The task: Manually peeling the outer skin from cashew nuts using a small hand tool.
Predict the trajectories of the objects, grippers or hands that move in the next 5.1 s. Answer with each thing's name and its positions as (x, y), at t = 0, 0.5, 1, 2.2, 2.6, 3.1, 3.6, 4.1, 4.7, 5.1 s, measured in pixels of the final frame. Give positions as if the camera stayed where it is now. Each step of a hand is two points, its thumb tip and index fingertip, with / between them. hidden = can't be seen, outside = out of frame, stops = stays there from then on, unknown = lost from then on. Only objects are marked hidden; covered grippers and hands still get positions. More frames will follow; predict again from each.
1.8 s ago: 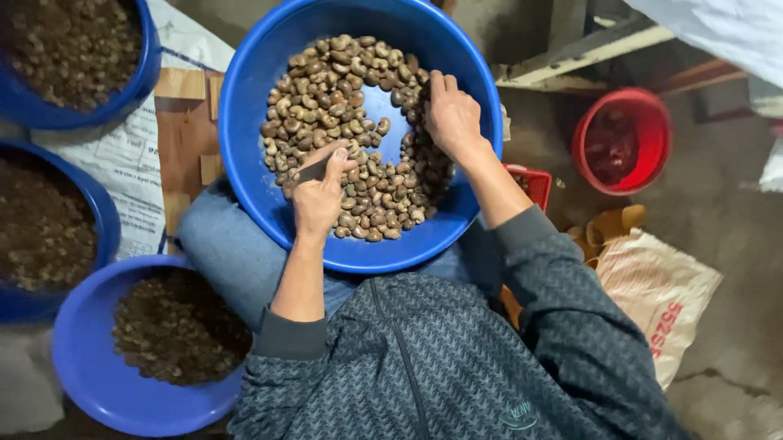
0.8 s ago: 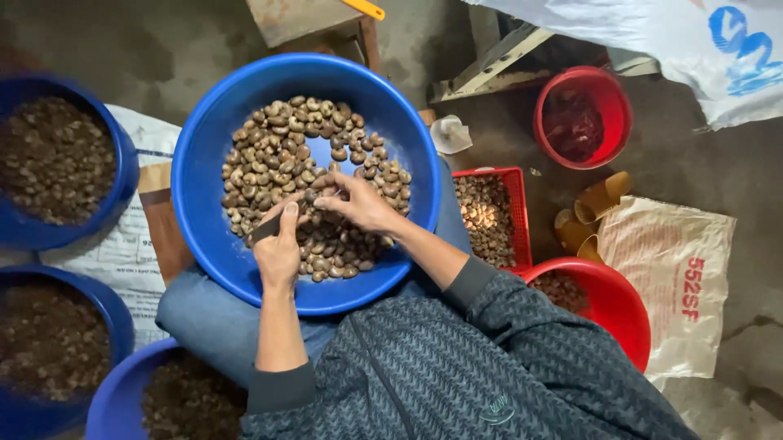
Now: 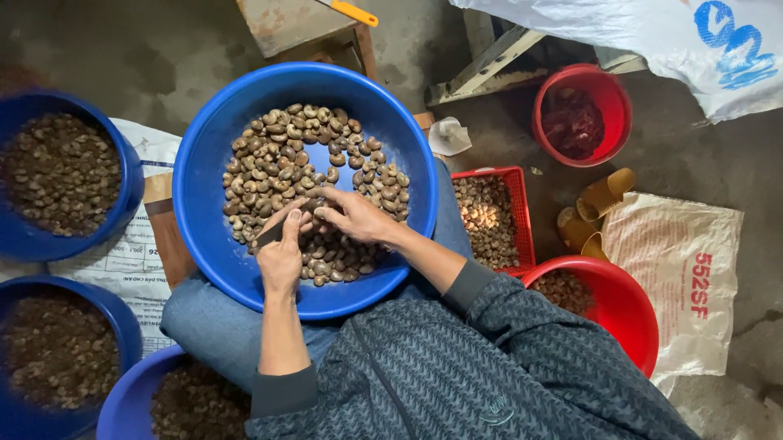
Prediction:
brown cashew nut: (313, 204) (311, 204) (312, 203) (313, 205) (312, 204) (314, 202) (313, 207) (423, 164) hidden hidden
left hand: (296, 211)/(300, 204) (296, 211)/(300, 204) (299, 211)/(301, 203) (304, 214)/(308, 205) (298, 216)/(305, 205) (302, 216)/(307, 204) (297, 216)/(302, 204) (285, 211)/(291, 204) (278, 212)/(284, 204) (280, 218)/(283, 207)
right hand: (322, 212)/(309, 195) (319, 209)/(309, 192) (319, 213)/(308, 193) (318, 215)/(314, 193) (320, 213)/(316, 191) (318, 214)/(313, 188) (320, 217)/(314, 193) (421, 168)/(427, 147) (424, 154)/(419, 140) (342, 156)/(342, 138)

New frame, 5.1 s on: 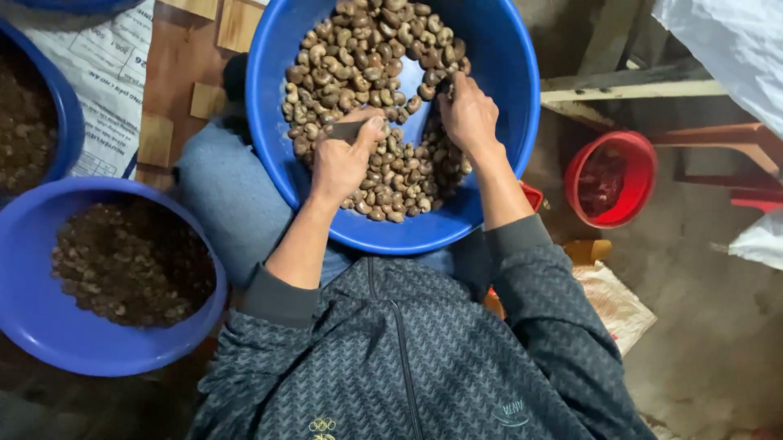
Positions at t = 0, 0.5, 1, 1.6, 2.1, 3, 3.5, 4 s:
brown cashew nut: hidden (410, 121) (415, 127) (415, 130) (407, 130) (560, 143) hidden hidden
left hand: (376, 124)/(378, 113) (396, 121)/(403, 112) (403, 125)/(410, 120) (406, 131)/(413, 124) (400, 123)/(407, 120) (392, 122)/(396, 121) (387, 119)/(391, 116) (382, 123)/(385, 113)
right hand: (443, 98)/(457, 81) (420, 120)/(415, 105) (421, 136)/(419, 112) (412, 145)/(415, 117) (406, 144)/(412, 114) (546, 148)/(566, 127) (541, 190)/(557, 181) (464, 83)/(470, 57)

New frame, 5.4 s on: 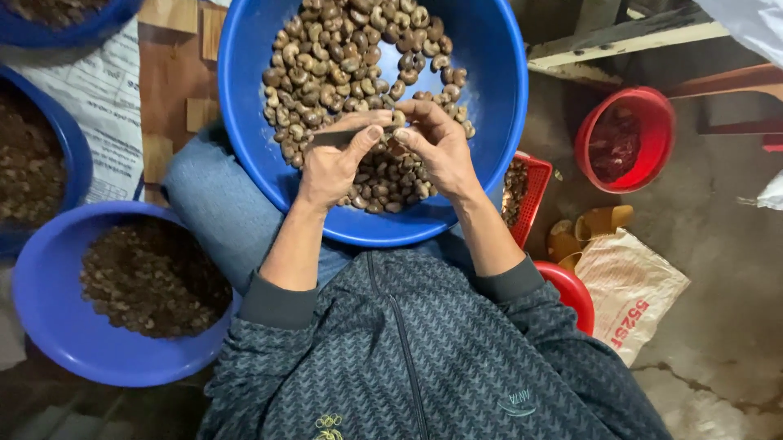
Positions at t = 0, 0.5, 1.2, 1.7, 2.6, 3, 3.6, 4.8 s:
brown cashew nut: (396, 120) (391, 117) (405, 119) (400, 122) (548, 149) hidden hidden hidden
brown cashew nut: hidden hidden hidden hidden hidden hidden (427, 38) (384, 110)
left hand: (378, 129)/(387, 123) (373, 121)/(381, 109) (378, 125)/(391, 117) (388, 125)/(394, 116) (369, 119)/(375, 118) (372, 120)/(375, 115) (361, 119)/(362, 104) (383, 122)/(386, 110)
right hand: (400, 133)/(402, 106) (391, 132)/(401, 104) (409, 126)/(416, 108) (412, 129)/(406, 108) (542, 145)/(553, 138) (546, 164)/(559, 151) (428, 47)/(431, 14) (390, 117)/(386, 95)

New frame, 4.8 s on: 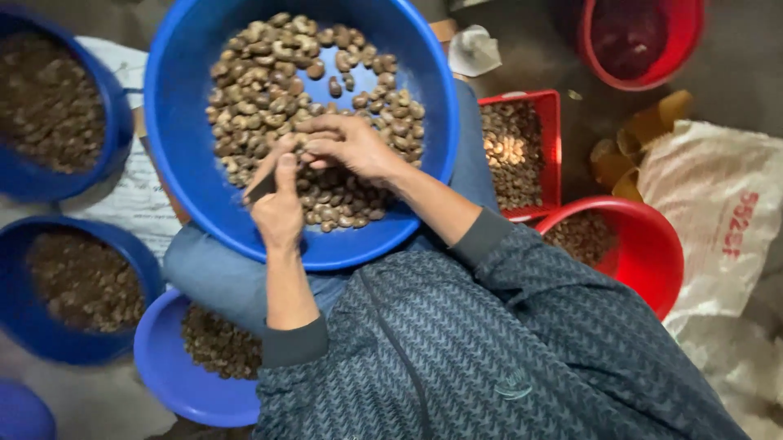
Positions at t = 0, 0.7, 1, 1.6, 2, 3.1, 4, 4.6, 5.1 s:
brown cashew nut: (297, 142) (307, 149) (305, 150) (307, 146) (305, 144) (302, 149) (303, 147) (306, 147) (486, 85)
right hand: (311, 142)/(302, 124) (314, 150)/(302, 124) (310, 158)/(299, 131) (311, 155)/(307, 128) (316, 148)/(311, 125) (317, 155)/(304, 132) (315, 154)/(302, 126) (314, 157)/(304, 127) (485, 92)/(482, 75)

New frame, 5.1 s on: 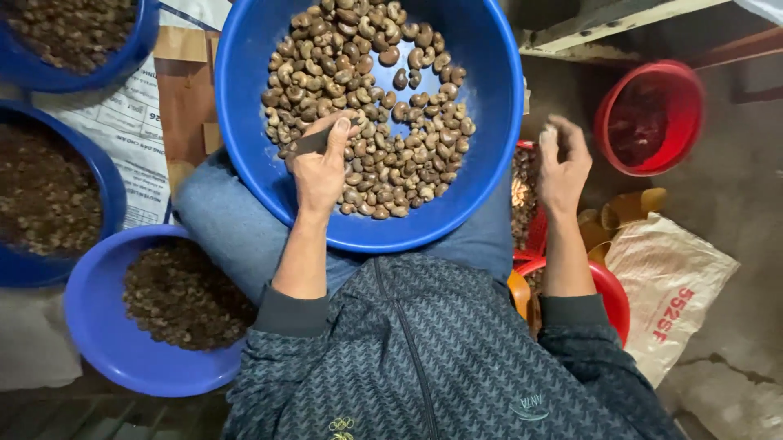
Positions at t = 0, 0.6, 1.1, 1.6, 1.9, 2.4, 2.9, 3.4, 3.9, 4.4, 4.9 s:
brown cashew nut: hidden hidden (370, 25) (372, 90) (377, 121) (375, 126) (376, 128) (380, 122) (382, 124) (373, 133) (376, 129)
left hand: (346, 121)/(353, 118) (347, 128)/(353, 119) (339, 130)/(347, 119) (332, 125)/(344, 114) (352, 129)/(363, 119) (359, 132)/(372, 127) (360, 135)/(373, 131) (356, 133)/(371, 122) stops
right hand: (547, 133)/(549, 117) (527, 109)/(531, 88) (383, 46)/(371, 13) (375, 99)/(377, 86) (388, 129)/(385, 117) (381, 139)/(378, 111) (380, 144)/(380, 112) (385, 136)/(385, 112) (374, 138)/(386, 112) (372, 144)/(379, 118) (389, 134)/(380, 117)

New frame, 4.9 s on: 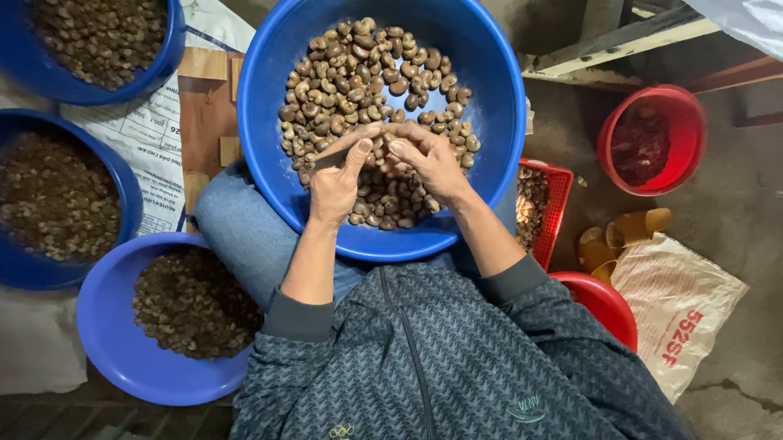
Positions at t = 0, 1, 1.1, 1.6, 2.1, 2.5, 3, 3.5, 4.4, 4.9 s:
small flat metal peeling blade: (332, 160) (338, 164) (340, 163) (340, 162) (334, 159) (320, 152) (322, 145) (311, 148) (315, 150) (320, 154)
brown cashew nut: (387, 138) (387, 138) (387, 136) (391, 132) (412, 131) (550, 158) hidden hidden hidden hidden
brown cashew nut: hidden hidden hidden hidden hidden hidden hidden hidden (366, 62) (374, 120)
left hand: (369, 141)/(379, 133) (375, 142)/(384, 131) (380, 144)/(386, 134) (378, 143)/(385, 134) (367, 137)/(377, 130) (350, 137)/(353, 131) (354, 132)/(353, 117) (339, 135)/(344, 121) (341, 136)/(348, 125) (347, 134)/(356, 121)
right hand: (398, 144)/(390, 128) (397, 142)/(391, 127) (398, 141)/(394, 128) (397, 142)/(392, 120) (413, 138)/(414, 120) (548, 162)/(558, 153) (583, 173)/(587, 162) (410, 82)/(408, 61) (377, 75)/(367, 51) (381, 132)/(376, 106)

